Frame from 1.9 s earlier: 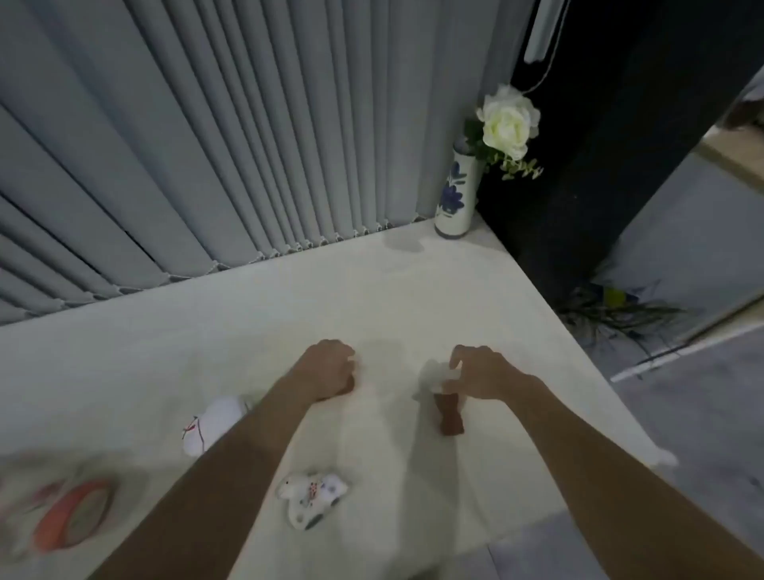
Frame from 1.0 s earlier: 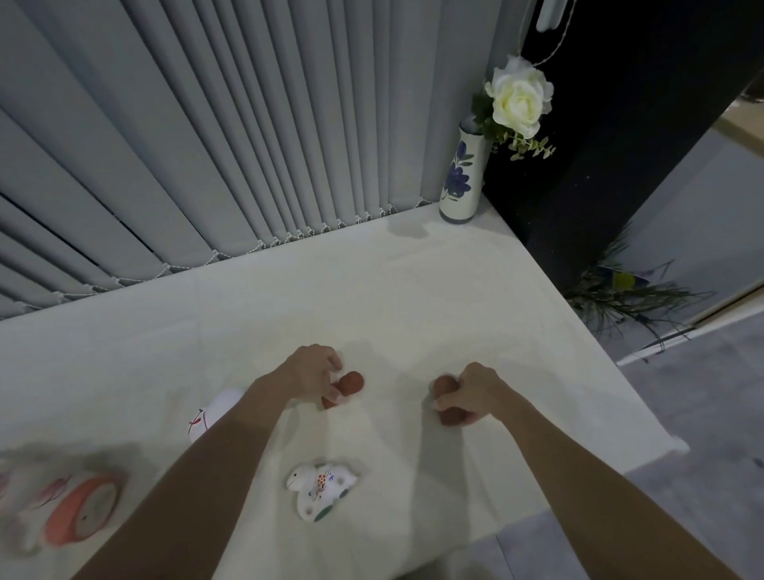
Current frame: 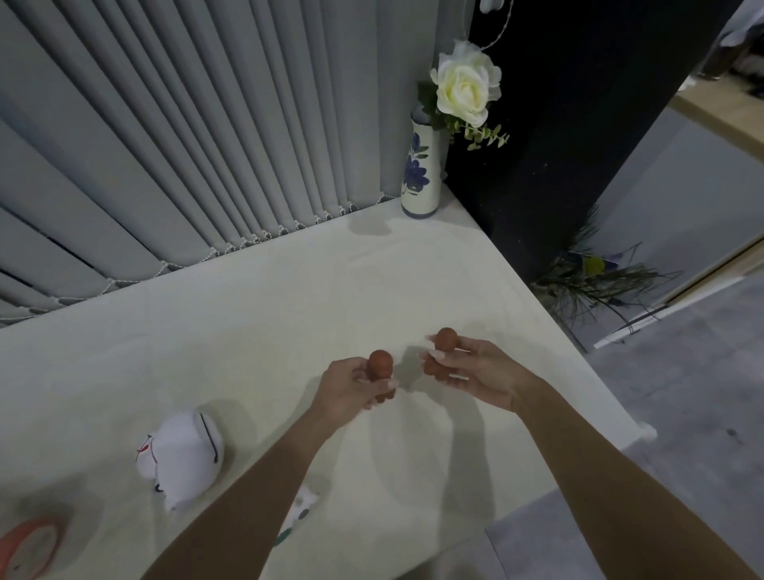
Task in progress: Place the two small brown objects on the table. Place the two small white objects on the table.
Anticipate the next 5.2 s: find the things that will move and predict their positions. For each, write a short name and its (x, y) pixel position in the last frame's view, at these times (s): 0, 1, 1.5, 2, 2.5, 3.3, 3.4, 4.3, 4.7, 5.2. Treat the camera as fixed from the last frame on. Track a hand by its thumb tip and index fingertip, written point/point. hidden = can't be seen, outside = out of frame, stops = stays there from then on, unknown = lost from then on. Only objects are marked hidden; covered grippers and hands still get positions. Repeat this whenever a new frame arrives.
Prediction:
small brown clay figurine: (381, 373) (415, 364) (413, 363) (418, 359) stops
white animal figurine with red lines and purple cord: (183, 456) (183, 456) (183, 456) (183, 456) (183, 456) (208, 430) (214, 426) (309, 403) (309, 405) (314, 400)
small white spotted animal figurine: (298, 511) (298, 511) (298, 511) (298, 511) (298, 511) (263, 533) (267, 534) (353, 385) (348, 389) (347, 389)
left hand: (396, 385)/(385, 380) (422, 378)/(421, 366) (420, 376)/(419, 364) (340, 383)/(333, 343) (175, 418)/(135, 409) (207, 414)/(177, 432) (223, 416)/(178, 414) (291, 437)/(291, 385) stops
right hand: (434, 357)/(422, 341) (444, 359)/(434, 347) (446, 364)/(434, 345) (419, 330)/(414, 282) (263, 442)/(262, 408) (281, 545)/(268, 514) (284, 547)/(268, 516) (371, 379)/(358, 372) (369, 378)/(354, 373) (365, 382)/(354, 371)

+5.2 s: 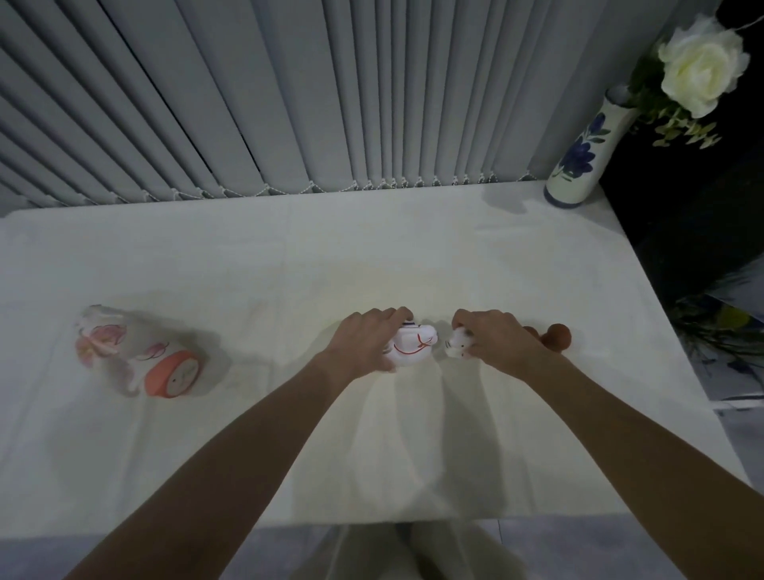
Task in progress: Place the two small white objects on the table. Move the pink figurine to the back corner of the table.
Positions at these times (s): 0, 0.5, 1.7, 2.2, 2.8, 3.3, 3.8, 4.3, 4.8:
white animal figurine with red lines and purple cord: (408, 344) (387, 345) stops
pink kimono doll figurine: (135, 353) (135, 353) (152, 350) (186, 305) (304, 311) (295, 309) (294, 300) (441, 173) (532, 144)
left hand: (393, 364)/(407, 318) (405, 380)/(408, 288) (91, 350)/(133, 360) (167, 329)/(167, 306) (305, 364)/(273, 297) (298, 360)/(269, 295) (298, 348)/(276, 292) (445, 220)/(430, 169) (528, 183)/(516, 149)
right hand: (474, 343)/(464, 330) (461, 360)/(446, 310) (97, 340)/(133, 353) (155, 316)/(187, 307) (303, 355)/(304, 295) (298, 346)/(300, 292) (294, 334)/(304, 290) (444, 206)/(454, 163) (538, 167)/(543, 136)

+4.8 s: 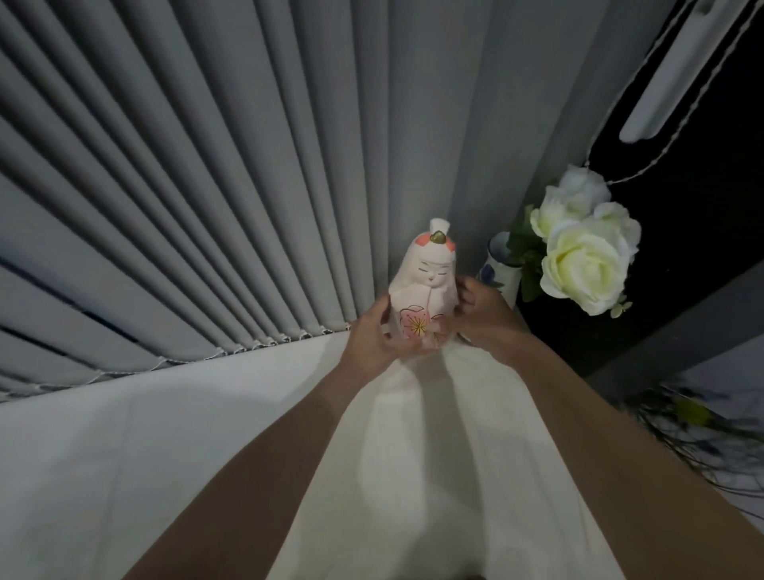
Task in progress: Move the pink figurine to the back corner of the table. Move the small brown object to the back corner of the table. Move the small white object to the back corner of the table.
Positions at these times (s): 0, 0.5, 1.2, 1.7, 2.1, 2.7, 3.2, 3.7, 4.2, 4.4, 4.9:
small brown clay figurine: outside outside outside outside (457, 537) (508, 365) (503, 357) stops
small brown clay figurine: outside outside outside outside (491, 530) (532, 363) stops
left hand: (426, 344)/(407, 297) (425, 336)/(406, 284) outside/(440, 548) outside (460, 549)/(457, 520) (503, 369)/(506, 352) (500, 374)/(504, 339) (469, 390)/(467, 355) (350, 508)/(339, 477) outside/(252, 550) outside
right hand: (432, 330)/(434, 283) (427, 328)/(438, 279) outside/(466, 510) outside/(477, 576) (502, 539)/(492, 547) (531, 377)/(535, 380) (526, 378)/(528, 372) (532, 410)/(544, 373) (480, 526)/(470, 467) outside/(402, 551) outside

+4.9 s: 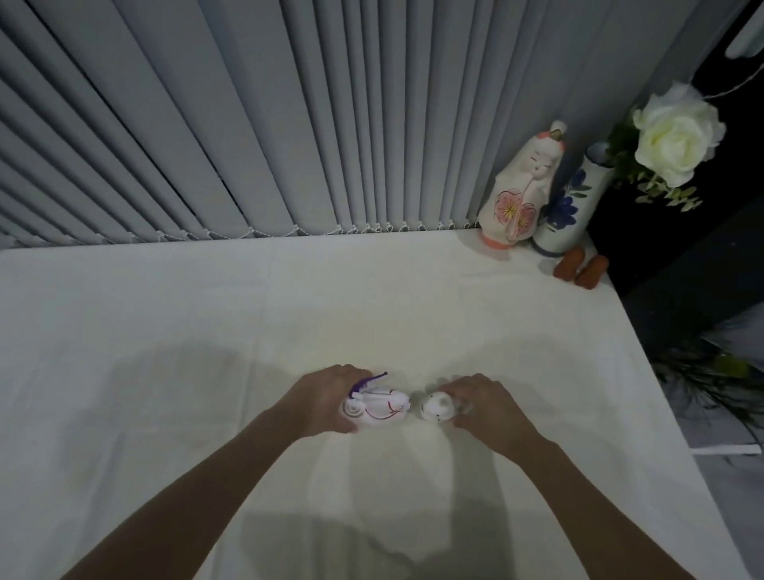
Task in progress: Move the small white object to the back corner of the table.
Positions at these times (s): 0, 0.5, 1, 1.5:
white animal figurine with red lines and purple cord: (375, 404) (448, 281) (473, 242) (474, 242)
small white spotted animal figurine: (439, 407) (503, 305) (520, 261) (515, 260)
left hand: (359, 426)/(375, 374) (433, 303)/(441, 272) (448, 259)/(469, 232) (446, 260)/(473, 228)
right hand: (448, 418)/(430, 386) (504, 326)/(501, 301) (516, 280)/(517, 264) (507, 283)/(514, 259)

